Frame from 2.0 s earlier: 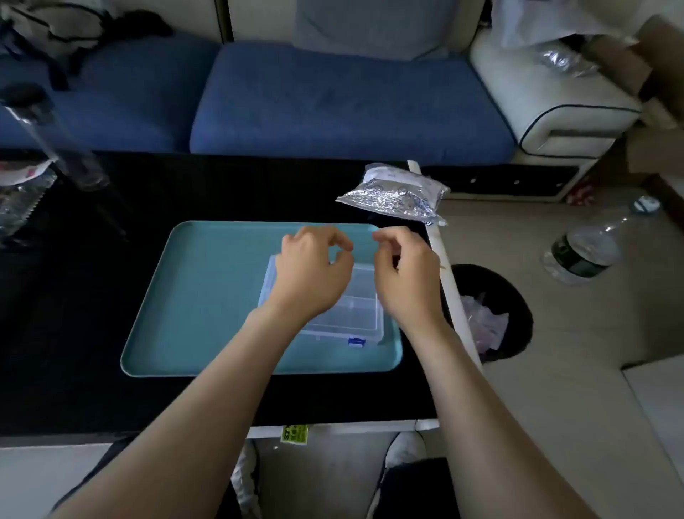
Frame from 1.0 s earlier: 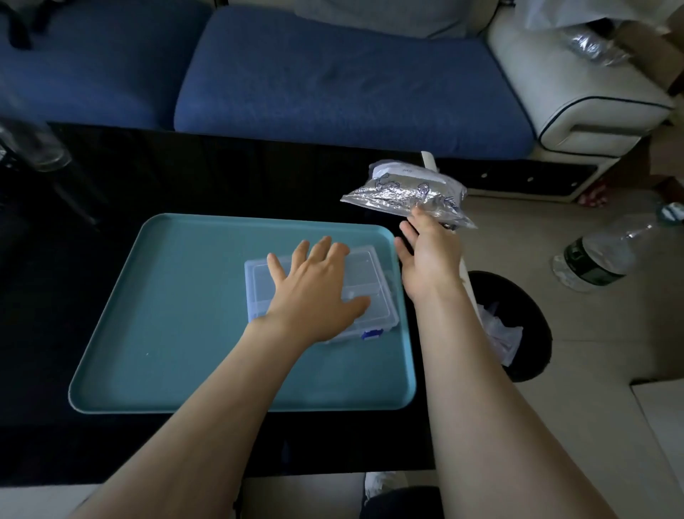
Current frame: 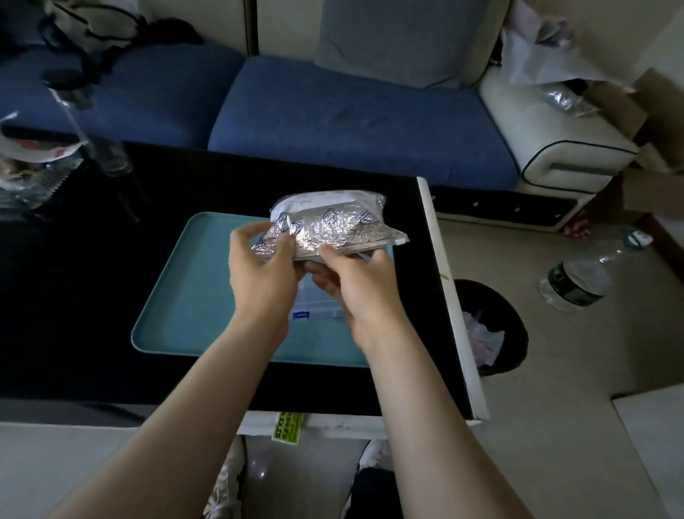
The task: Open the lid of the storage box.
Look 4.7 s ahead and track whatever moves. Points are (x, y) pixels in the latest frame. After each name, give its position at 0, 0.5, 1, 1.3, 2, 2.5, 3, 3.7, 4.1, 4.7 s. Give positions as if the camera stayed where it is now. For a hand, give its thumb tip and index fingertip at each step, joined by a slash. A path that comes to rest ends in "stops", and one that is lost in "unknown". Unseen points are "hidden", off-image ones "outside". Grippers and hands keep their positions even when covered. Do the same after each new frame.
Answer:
clear plastic storage box: (326, 294) (326, 294) (326, 294) (326, 294) (326, 294) (326, 294) (331, 282) (342, 280) stops
silver foil packaging bag: (329, 226) (294, 231) (283, 212) (274, 209) (294, 216) (294, 216) (257, 224) (234, 243) (219, 242) (228, 246)
left hand: (285, 234)/(272, 225) (238, 245)/(237, 229) (312, 238)/(314, 215) (318, 222)/(326, 210) (242, 220)/(240, 217) (241, 242)/(228, 218) (211, 244)/(225, 220) (249, 270)/(262, 248) (293, 269)/(299, 251) (312, 299)/(304, 298)
right hand: (324, 247)/(334, 238) (359, 249)/(362, 222) (334, 235)/(336, 226) (334, 224)/(327, 215) (351, 214)/(348, 213) (359, 206)/(355, 205) (313, 271)/(323, 229) (295, 298)/(344, 260) (367, 290)/(360, 254) (368, 300)/(359, 258)

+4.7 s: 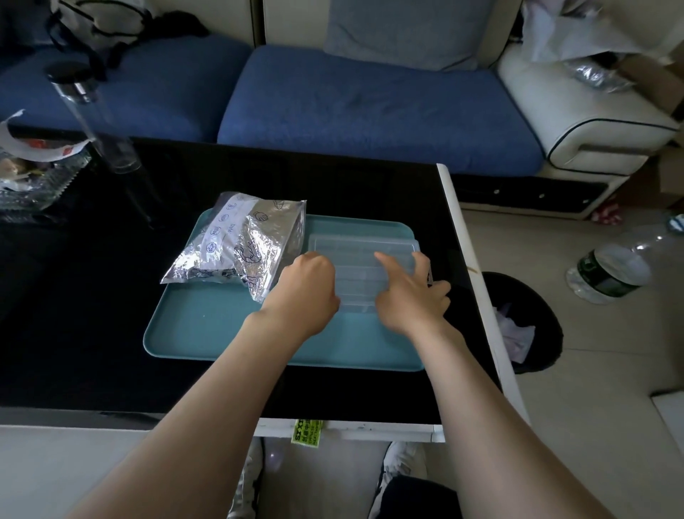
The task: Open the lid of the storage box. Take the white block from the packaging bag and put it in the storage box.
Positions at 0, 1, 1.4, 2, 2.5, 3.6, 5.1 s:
silver foil packaging bag: (244, 244) (244, 244) (244, 244) (244, 244) (244, 244) (226, 236) (220, 234)
left hand: (332, 297)/(323, 296) (331, 302)/(328, 306) (307, 284)/(314, 244) (321, 298)/(303, 276) (325, 311)/(307, 299) (227, 257)/(253, 223) (264, 259)/(251, 217)
right hand: (392, 297)/(380, 252) (391, 307)/(380, 252) (378, 303)/(395, 257) (406, 226)/(424, 213) (391, 282)/(382, 240) (306, 267)/(299, 268) (323, 224)/(310, 212)

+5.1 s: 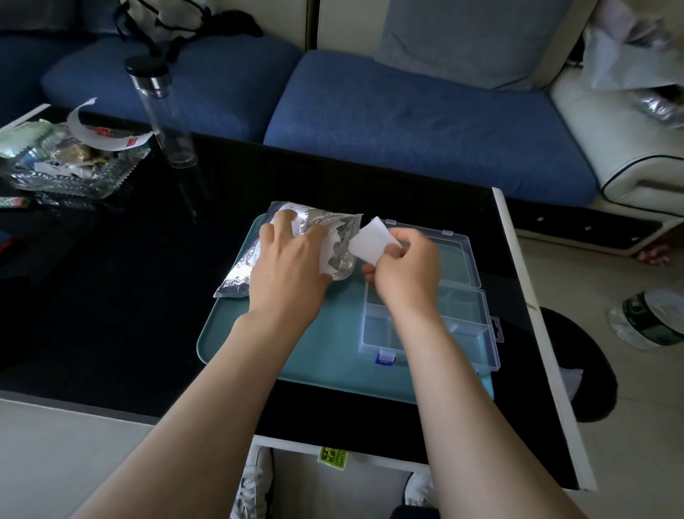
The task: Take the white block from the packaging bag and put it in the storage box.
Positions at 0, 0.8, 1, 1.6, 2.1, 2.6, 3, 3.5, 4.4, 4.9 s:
silver foil packaging bag: (293, 248) (308, 246) (308, 246) (308, 246) (308, 246) (308, 246) (308, 246) (308, 246) (298, 246) (293, 247)
small stack of white squares: (374, 241) (375, 206) (399, 207) (385, 224) (392, 252) (408, 256) (393, 286) (378, 299) hidden hidden
left hand: (327, 276)/(318, 231) (361, 206)/(366, 201) (362, 212)/(371, 206) (378, 226)/(390, 231) (380, 266)/(403, 264) (384, 281)/(391, 270) (363, 311)/(363, 299) (358, 318)/(356, 306) (323, 247)/(319, 222) (314, 241)/(312, 225)
right hand: (392, 246)/(378, 232) (391, 205)/(385, 206) (431, 198)/(425, 196) (382, 238)/(391, 219) (385, 277)/(377, 219) (420, 250)/(405, 243) (398, 278)/(397, 266) (397, 289)/(400, 278) (347, 278)/(335, 285) (331, 262)/(330, 280)

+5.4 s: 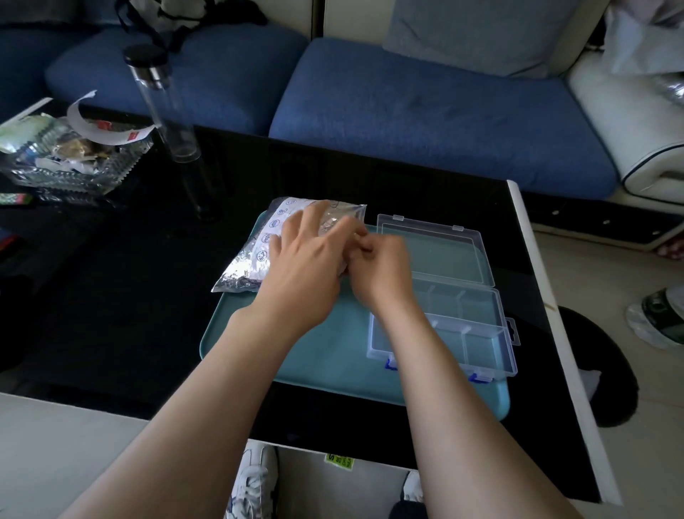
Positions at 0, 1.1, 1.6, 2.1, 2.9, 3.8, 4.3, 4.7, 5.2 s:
silver foil packaging bag: (292, 244) (293, 246) (294, 245) (311, 246) stops
small stack of white squares: hidden (355, 267) (399, 233) (414, 209) (420, 239) (432, 224) (415, 226) stops
left hand: (327, 265)/(358, 227) (326, 267)/(336, 239) (347, 264)/(355, 244) (400, 221)/(408, 228) (388, 240)/(417, 244) (382, 244)/(404, 235) (388, 223)/(414, 228) (388, 221)/(412, 231) (395, 217)/(411, 237)
right hand: (350, 244)/(348, 267) (357, 250)/(347, 251) (408, 226)/(411, 215) (433, 196)/(430, 194) (423, 224)/(430, 214) (459, 208)/(462, 198) (419, 226)/(424, 218) (416, 227)/(423, 220) (413, 227)/(423, 205)

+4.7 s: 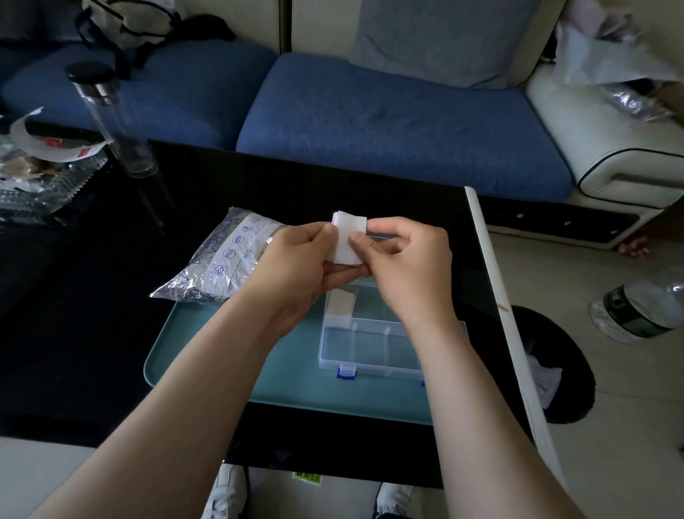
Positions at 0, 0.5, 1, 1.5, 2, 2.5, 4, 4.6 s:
small stack of white squares: (347, 238) (348, 238) (340, 251) (351, 248) (353, 292) (338, 309) stops
small stack of white squares: hidden hidden hidden hidden hidden hidden (335, 259) (361, 220)
left hand: (329, 230)/(355, 239) (335, 226)/(354, 246) (327, 227)/(347, 238) (326, 236)/(337, 254) (305, 327)/(309, 335) (318, 315)/(308, 332) (307, 280)/(278, 245) (339, 218)/(351, 222)
right hand: (356, 235)/(364, 228) (353, 235)/(362, 214) (355, 232)/(346, 219) (369, 234)/(358, 229) (369, 285)/(359, 273) (344, 301)/(352, 302) (363, 254)/(346, 242) (387, 221)/(393, 208)

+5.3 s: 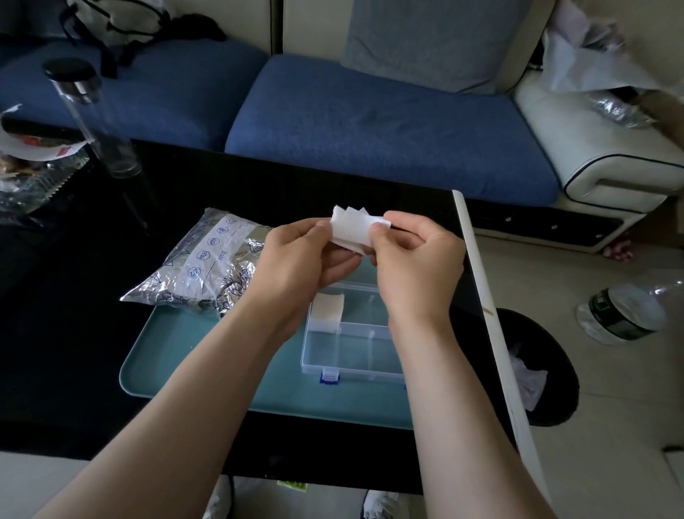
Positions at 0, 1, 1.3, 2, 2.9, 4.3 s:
small stack of white squares: (357, 228) (347, 235) (348, 238) (341, 233) (349, 234) (338, 294)
left hand: (324, 228)/(352, 232) (337, 234)/(343, 236) (331, 235)/(339, 233) (322, 227)/(333, 235) (328, 230)/(347, 249) (291, 311)/(296, 316)
right hand: (381, 227)/(386, 215) (376, 234)/(373, 223) (376, 236)/(362, 232) (348, 245)/(363, 223) (339, 230)/(340, 223) (354, 296)/(350, 304)

